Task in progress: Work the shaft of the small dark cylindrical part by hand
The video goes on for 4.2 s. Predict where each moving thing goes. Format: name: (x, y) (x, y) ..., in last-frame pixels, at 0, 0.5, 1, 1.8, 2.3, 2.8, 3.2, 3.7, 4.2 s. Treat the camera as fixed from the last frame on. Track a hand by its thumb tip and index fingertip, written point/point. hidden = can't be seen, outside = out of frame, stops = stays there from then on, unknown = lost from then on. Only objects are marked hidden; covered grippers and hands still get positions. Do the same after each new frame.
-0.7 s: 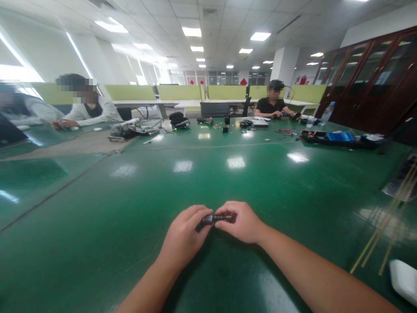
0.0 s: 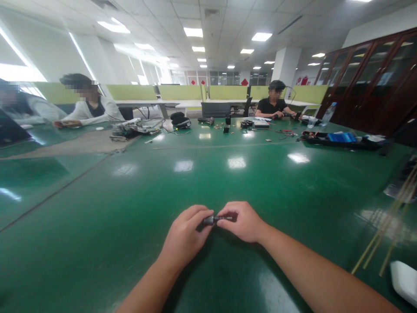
small dark cylindrical part with shaft: (210, 221) (210, 220) (208, 220) (208, 219) (207, 218) (206, 217) (205, 216) stops
left hand: (209, 221)/(213, 215) (209, 222)/(212, 215) (208, 221)/(212, 213) (207, 221)/(211, 213) (207, 221)/(210, 213) (206, 220)/(209, 212) (206, 219)/(208, 211) (204, 218)/(206, 210) (203, 217)/(205, 210)
right hand: (218, 223)/(216, 220) (218, 223)/(216, 220) (219, 222)/(217, 220) (220, 221)/(219, 220) (220, 221)/(220, 219) (220, 220)/(221, 218) (222, 219)/(222, 218) stops

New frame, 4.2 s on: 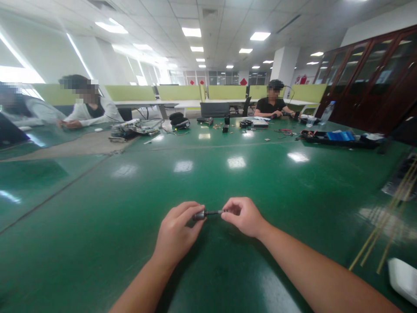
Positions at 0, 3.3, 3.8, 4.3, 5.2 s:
small dark cylindrical part with shaft: (202, 215) hidden hidden (136, 238) (203, 221)
right hand: (221, 216)/(223, 216) (222, 221)/(216, 223) (223, 222)/(216, 223) (223, 219)/(217, 221) (214, 231)/(212, 217)

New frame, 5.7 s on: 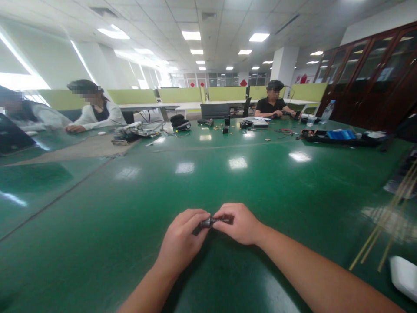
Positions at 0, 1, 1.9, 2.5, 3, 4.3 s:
small dark cylindrical part with shaft: (207, 223) (205, 221) (203, 221) (201, 220) (200, 220) (197, 218)
left hand: (207, 225)/(210, 218) (205, 224)/(207, 217) (203, 223)/(205, 217) (201, 222)/(204, 216) (201, 222)/(203, 216) (198, 220)/(200, 213)
right hand: (214, 226)/(212, 223) (215, 226)/(214, 222) (217, 223)/(216, 221) (218, 223)/(217, 220) (216, 222)/(217, 220) (219, 218)/(220, 217)

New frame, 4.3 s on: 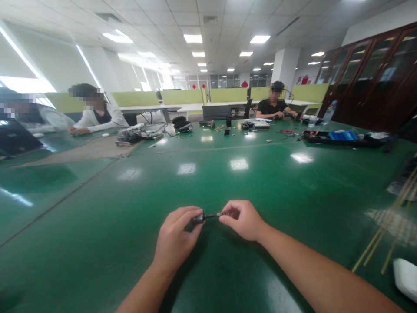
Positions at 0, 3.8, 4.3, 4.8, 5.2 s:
right hand: (220, 219)/(222, 218) (229, 221)/(222, 221) (228, 223)/(221, 219) (220, 228)/(220, 225) (219, 232)/(215, 208)

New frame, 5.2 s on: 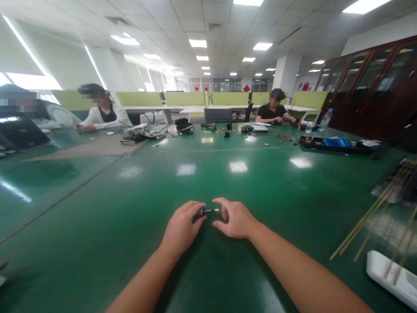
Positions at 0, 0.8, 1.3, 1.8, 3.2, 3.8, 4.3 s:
right hand: (216, 224)/(213, 203) (211, 219)/(216, 201) (213, 218)/(212, 203) (211, 219)/(208, 209) (213, 217)/(212, 214) (216, 213)/(215, 211) (221, 210)/(220, 210)

